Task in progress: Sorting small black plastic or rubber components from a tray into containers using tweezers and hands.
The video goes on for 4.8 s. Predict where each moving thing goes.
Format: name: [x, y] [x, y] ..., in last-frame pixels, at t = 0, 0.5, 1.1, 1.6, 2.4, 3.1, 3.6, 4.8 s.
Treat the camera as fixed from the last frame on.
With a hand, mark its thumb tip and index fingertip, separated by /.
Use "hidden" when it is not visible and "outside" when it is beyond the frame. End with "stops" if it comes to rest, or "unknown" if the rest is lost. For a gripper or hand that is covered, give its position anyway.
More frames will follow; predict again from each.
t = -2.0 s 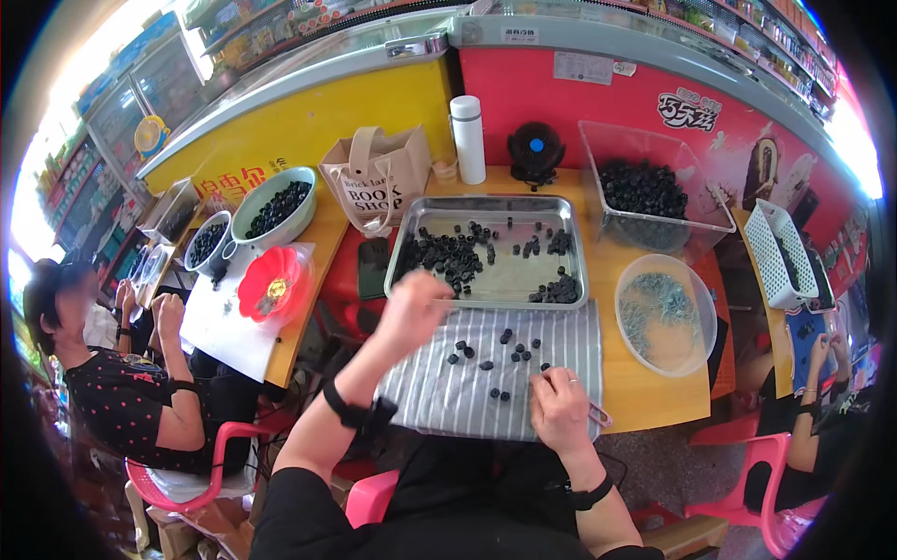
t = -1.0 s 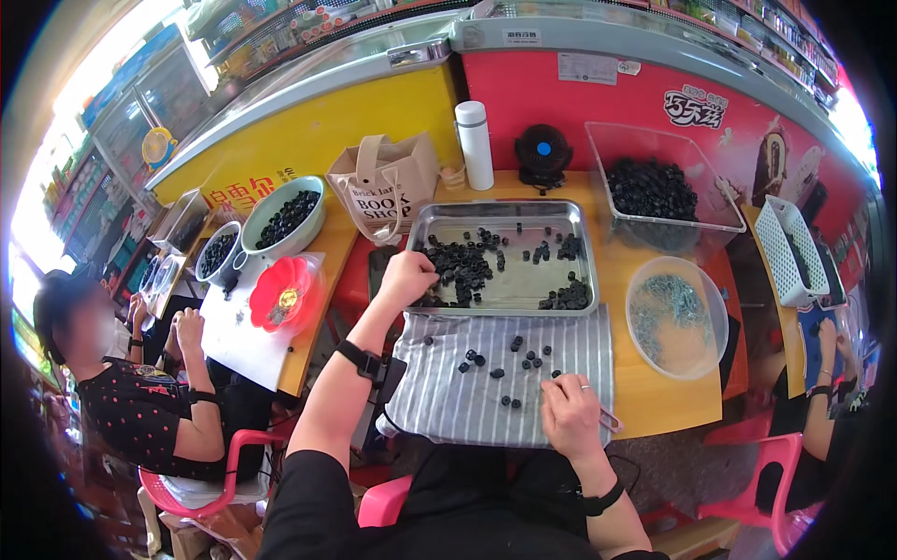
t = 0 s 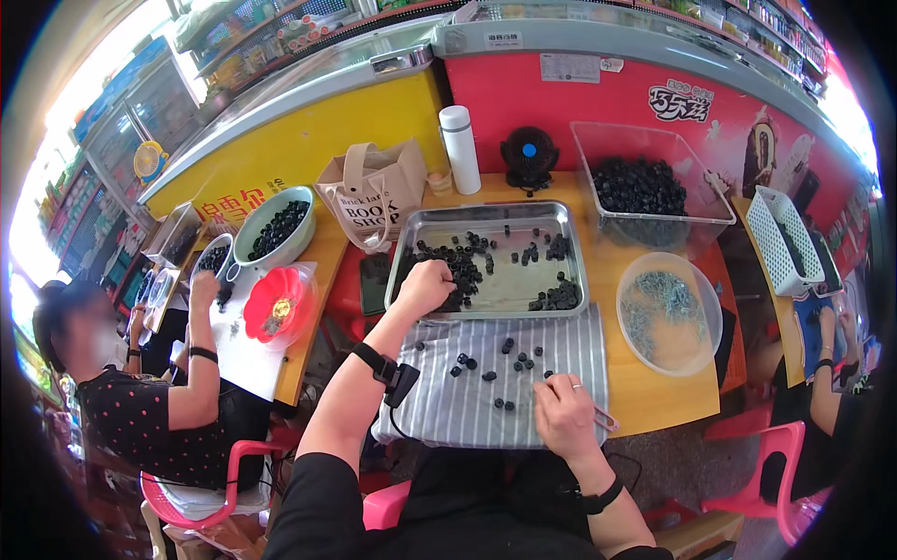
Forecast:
left hand: [451, 283]/[448, 275] [421, 266]/[422, 263] [436, 300]/[433, 297] [449, 336]/[450, 332] [408, 299]/[413, 298] [417, 290]/[411, 286] [433, 296]/[430, 284] [461, 365]/[455, 363]

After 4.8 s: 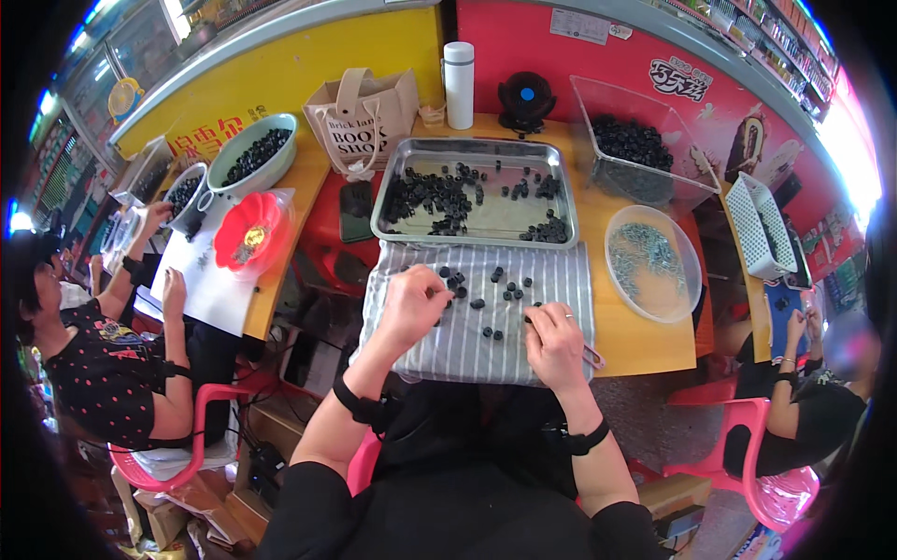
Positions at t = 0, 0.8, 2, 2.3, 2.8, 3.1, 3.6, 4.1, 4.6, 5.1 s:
black round plastic cap: hidden hidden hidden [489, 328] [502, 350] [500, 354] [499, 358] stops
small black insert with metal contact: hidden [518, 372] [515, 350] [523, 349] [521, 351] [513, 356] [507, 361] hidden hidden hidden
left hand: [446, 294]/[440, 292] [505, 366]/[514, 355] [449, 314]/[451, 297] [493, 339]/[490, 323] [500, 363]/[504, 342] [497, 368]/[503, 344] [494, 371]/[498, 349] [487, 363]/[495, 347] stops
right hand: [534, 328]/[530, 314] [517, 376]/[518, 359] [514, 359]/[516, 344] [521, 359]/[524, 343] [518, 361]/[522, 345] [515, 363]/[523, 354] [510, 369]/[515, 359] [504, 368]/[510, 359] stops

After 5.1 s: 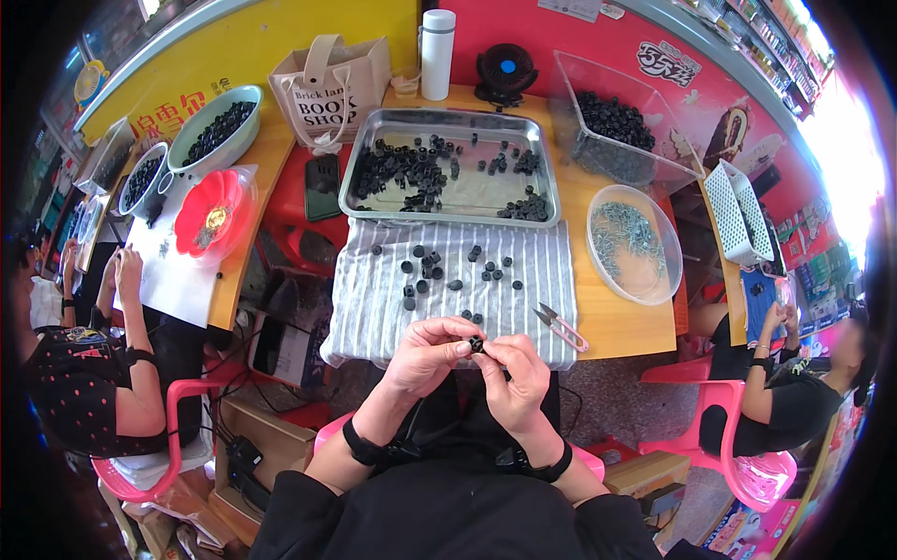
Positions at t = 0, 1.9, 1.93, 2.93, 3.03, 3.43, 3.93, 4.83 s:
black round plastic cap: [475, 343] [475, 337] [475, 337] [653, 108] hidden hidden hidden hidden
left hand: [465, 347]/[471, 333] [460, 334]/[469, 331] [461, 333]/[470, 331] [482, 341]/[490, 339] [483, 351]/[488, 350] [487, 364]/[491, 365] [462, 319]/[474, 322] [438, 322]/[445, 307]
right hand: [480, 352]/[488, 346] [473, 340]/[482, 337] [473, 340]/[482, 337] [634, 142]/[651, 123] [576, 189]/[582, 170] [463, 288]/[458, 277] [474, 297]/[477, 291] [453, 288]/[455, 287]

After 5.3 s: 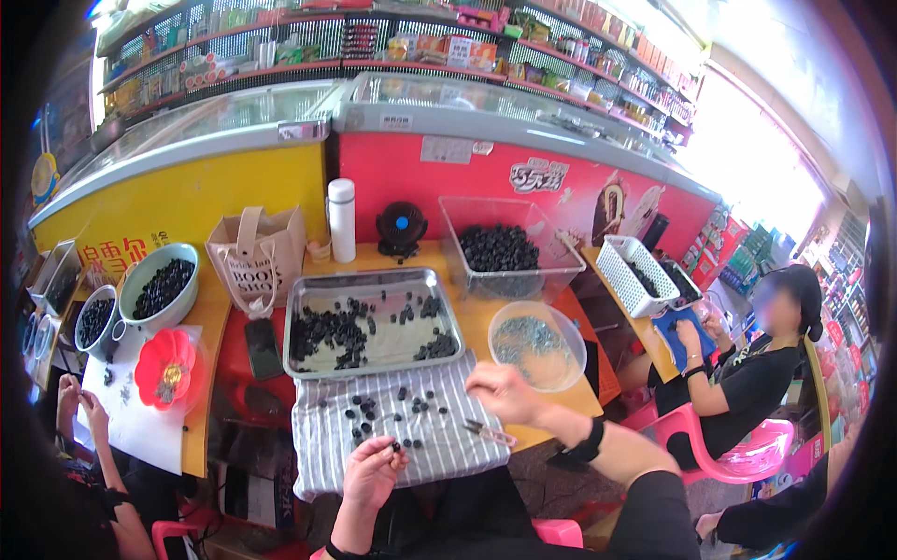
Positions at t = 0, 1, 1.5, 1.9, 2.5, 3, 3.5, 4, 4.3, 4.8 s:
right hand: [479, 379]/[476, 377] [456, 427]/[453, 423] [407, 420]/[405, 412] [441, 452]/[434, 445] [544, 383]/[544, 377] [551, 363]/[551, 363] [445, 429]/[438, 427] [441, 432]/[432, 428] [431, 431]/[422, 428] [436, 433]/[431, 428]

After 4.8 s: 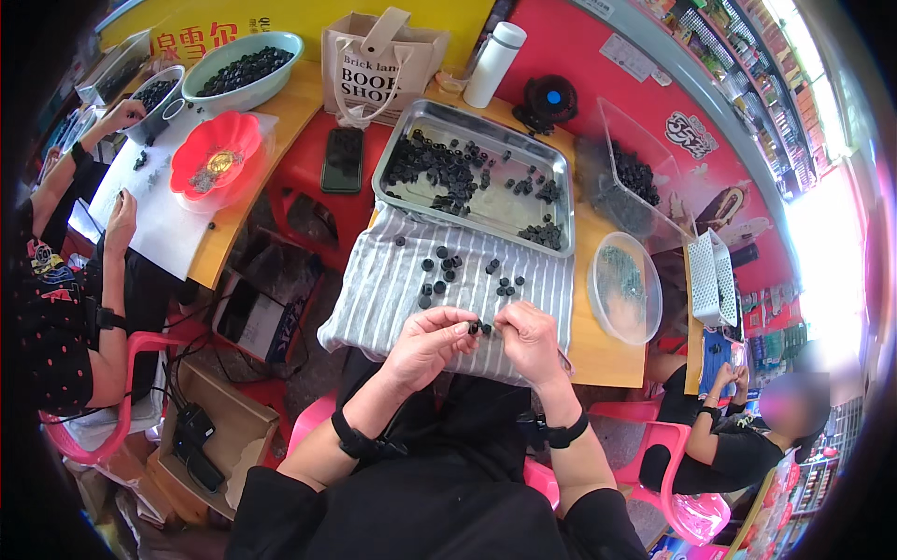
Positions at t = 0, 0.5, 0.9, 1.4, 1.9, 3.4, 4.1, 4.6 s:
black round plastic cap: [472, 328] [468, 327] [469, 326] [470, 336] [471, 337] [470, 343] stops
small black insert with metal contact: hidden [489, 319] [489, 335] [479, 342] hidden hidden hidden hidden
left hand: [459, 327]/[470, 317] [455, 326]/[467, 316] [457, 328]/[469, 316] [454, 339]/[466, 322] [454, 341]/[467, 324] [455, 344]/[466, 331] [460, 347]/[470, 335] [457, 351]/[468, 340]
right hand: [502, 325]/[502, 318] [490, 327]/[494, 316] [493, 340]/[499, 332] [474, 344]/[482, 341] [475, 348]/[481, 338] [471, 352]/[480, 344] [468, 355]/[477, 351] [465, 358]/[479, 355]

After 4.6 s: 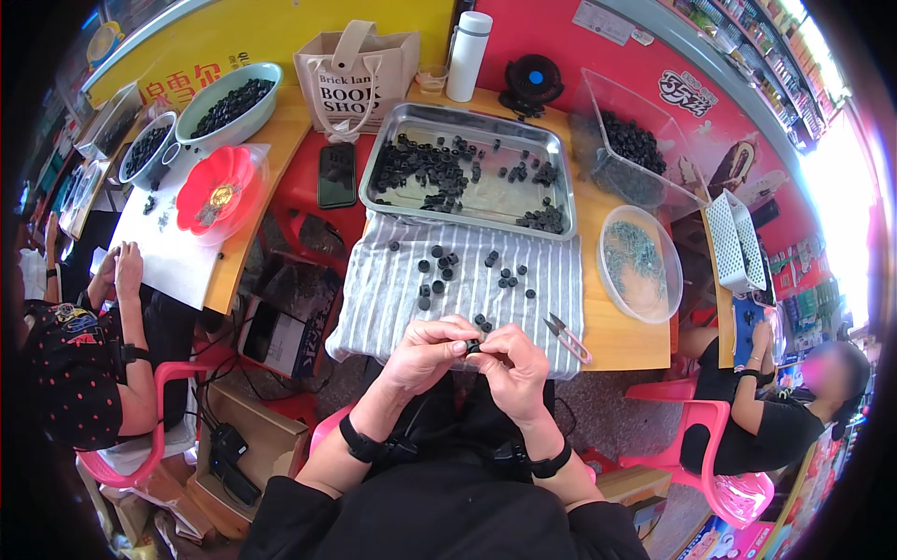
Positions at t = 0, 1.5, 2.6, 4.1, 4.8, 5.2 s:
left hand: [461, 348]/[471, 336] [457, 352]/[468, 338] [462, 338]/[467, 341] [429, 298]/[425, 284] [483, 348]/[492, 338] [469, 339]/[466, 329]
right hand: [471, 355]/[484, 351] [469, 356]/[486, 361] [490, 328]/[489, 314] [513, 338]/[516, 330] [497, 342]/[496, 334] [513, 330]/[514, 322]

